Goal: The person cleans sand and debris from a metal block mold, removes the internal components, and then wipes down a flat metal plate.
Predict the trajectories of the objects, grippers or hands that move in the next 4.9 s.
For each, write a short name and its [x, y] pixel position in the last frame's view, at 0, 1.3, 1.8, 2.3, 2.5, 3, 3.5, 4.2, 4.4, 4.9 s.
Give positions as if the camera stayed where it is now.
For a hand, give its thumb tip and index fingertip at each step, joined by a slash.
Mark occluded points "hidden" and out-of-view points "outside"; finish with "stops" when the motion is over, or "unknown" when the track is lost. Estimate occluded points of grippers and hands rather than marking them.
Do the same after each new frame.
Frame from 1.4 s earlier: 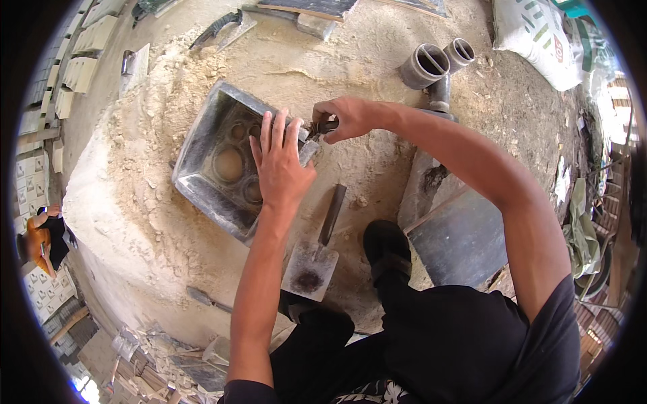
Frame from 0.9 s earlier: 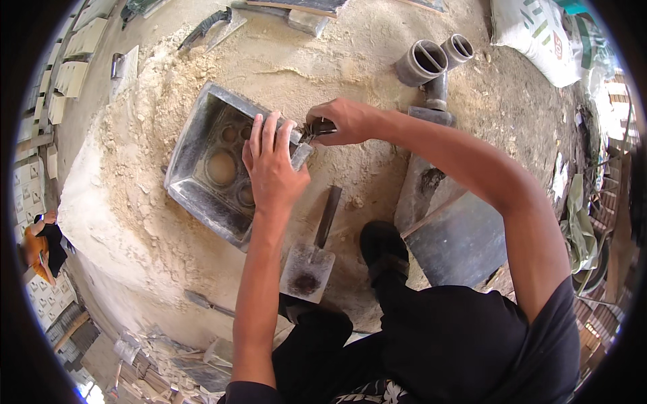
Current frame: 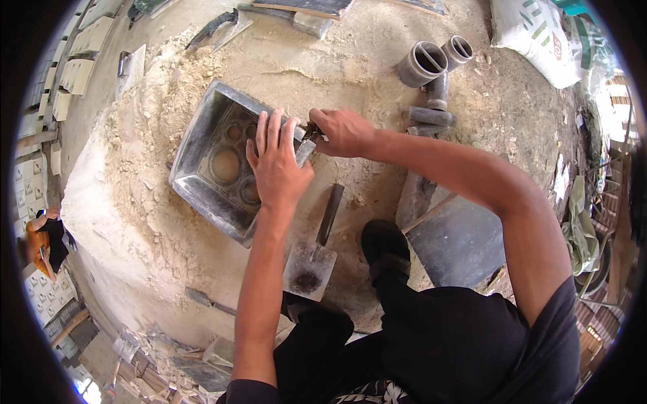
right hand: [316, 142]/[319, 125] [317, 160]/[329, 153] [325, 137]/[326, 149] [335, 133]/[336, 140] [330, 156]/[338, 142] [334, 136]/[330, 151] [327, 162]/[334, 145] [319, 150]/[328, 151] [324, 146]/[331, 142] [321, 154]/[327, 149]

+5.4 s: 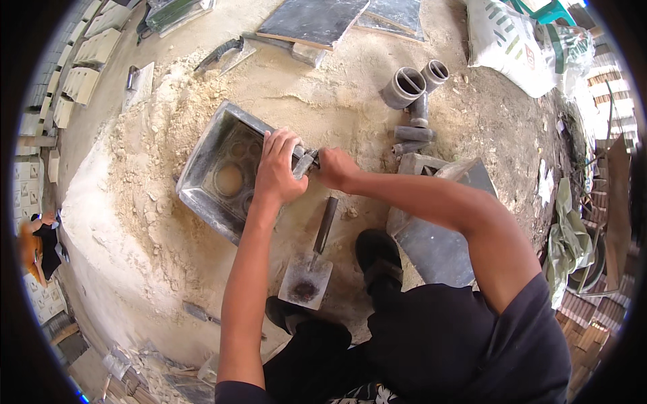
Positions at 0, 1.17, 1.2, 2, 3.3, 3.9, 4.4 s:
square metal block mold: [241, 174] [248, 172] [246, 173] [249, 171] [254, 166] [251, 171] [249, 172]
left hand: [302, 169]/[300, 140] [285, 197]/[275, 180] [283, 201]/[274, 187] [296, 199]/[282, 193] [285, 198]/[284, 191] [285, 204]/[279, 197] [287, 204]/[278, 196]
right hand: [318, 170]/[326, 166] [312, 181]/[321, 183] [311, 180]/[320, 185] [324, 177]/[331, 167] [328, 171]/[338, 172] [325, 174]/[338, 174] [319, 170]/[329, 161]

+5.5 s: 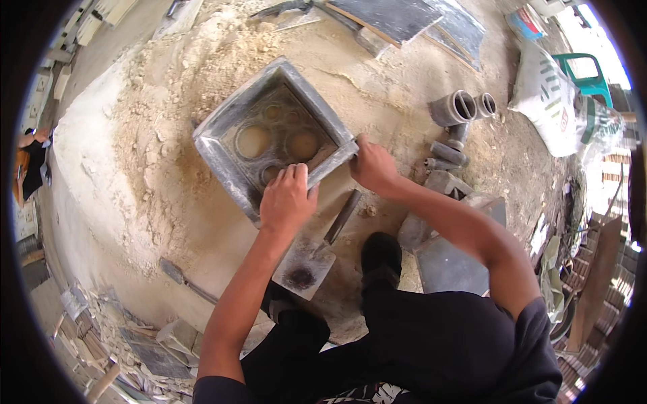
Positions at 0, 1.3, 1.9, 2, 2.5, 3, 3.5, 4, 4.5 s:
left hand: [316, 183]/[302, 173] [315, 183]/[303, 172] [319, 183]/[306, 171] [319, 183]/[305, 165] [182, 157]/[202, 151] [164, 162]/[176, 156] [191, 132]/[181, 133] [238, 171]/[203, 157] [232, 158]/[201, 158]
right hand: [356, 161]/[363, 148] [349, 162]/[359, 170] [349, 164]/[361, 148] [354, 170]/[359, 149] [295, 56]/[302, 54] [345, 14]/[322, 25] [289, 52]/[285, 56] [317, 87]/[319, 91] [319, 85]/[318, 87]

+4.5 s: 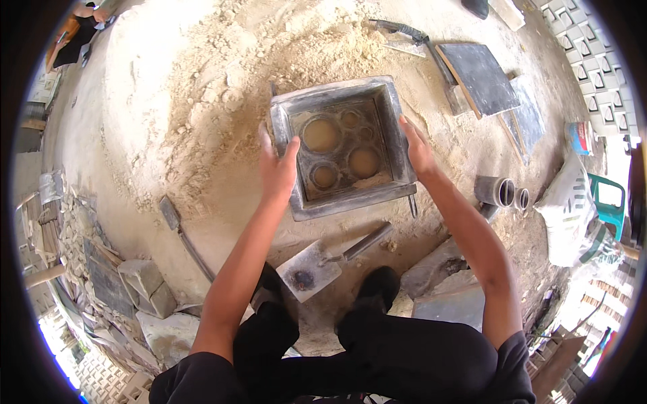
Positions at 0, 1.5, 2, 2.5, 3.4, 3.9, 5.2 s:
square metal block mold: [342, 147] [338, 137] [335, 138] [341, 138] [345, 144] [349, 144] [356, 146]
left hand: [296, 138]/[261, 121] [368, 187]/[368, 183] [364, 192]/[367, 180] [374, 191]/[366, 178] [257, 122]/[272, 119] [282, 89]/[280, 100] [304, 76]/[306, 83]
right hand: [405, 116]/[398, 114] [393, 190]/[402, 189] [390, 194]/[393, 194] [415, 189]/[426, 176] [249, 90]/[281, 96] [254, 46]/[273, 73] [385, 64]/[392, 74]

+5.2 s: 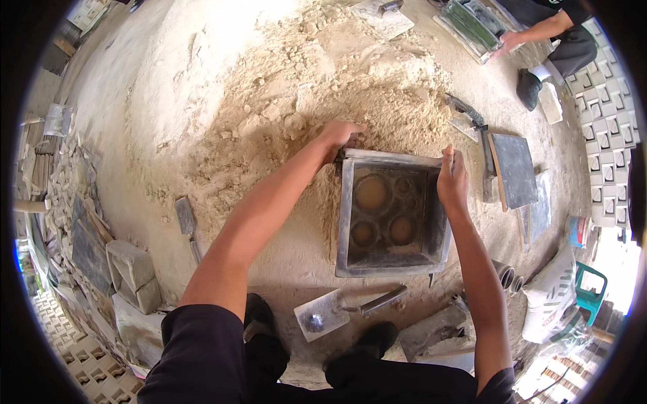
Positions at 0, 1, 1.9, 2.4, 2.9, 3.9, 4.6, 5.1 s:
square metal block mold: [395, 213] [384, 215] [382, 201] [386, 209] [402, 226] [388, 209] [388, 211] [392, 213]
left hand: [364, 125]/[361, 132] [348, 117]/[338, 123] [405, 268]/[414, 239] [395, 262]/[405, 243] [377, 199]/[368, 176] [343, 195]/[325, 194] [345, 204]/[329, 208] [353, 202]/[327, 204]
right hand: [449, 148]/[447, 155] [450, 147]/[443, 157] [408, 264]/[418, 257] [405, 258]/[408, 258] [443, 254]/[437, 245] [429, 201]/[435, 205] [427, 208]/[437, 211] [425, 208]/[436, 210]

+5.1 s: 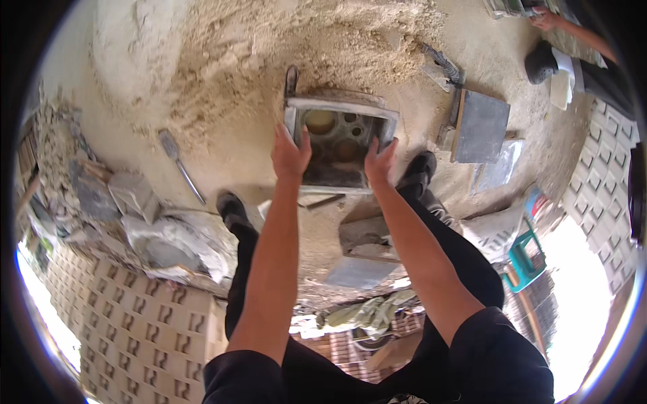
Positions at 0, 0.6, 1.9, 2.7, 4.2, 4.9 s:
dark flat square metal plate: [360, 273] [360, 273] [360, 273] [353, 259] [372, 255] [375, 269]
left hand: [306, 129]/[285, 126] [344, 263]/[336, 253] [306, 289]/[298, 274] [329, 263]/[312, 256] [352, 254]/[333, 244] [343, 272]/[326, 260]
right hand: [374, 138]/[386, 140] [350, 251]/[353, 243] [342, 283]/[348, 273] [374, 263]/[393, 250] [389, 258]/[400, 243] [408, 264]/[423, 250]

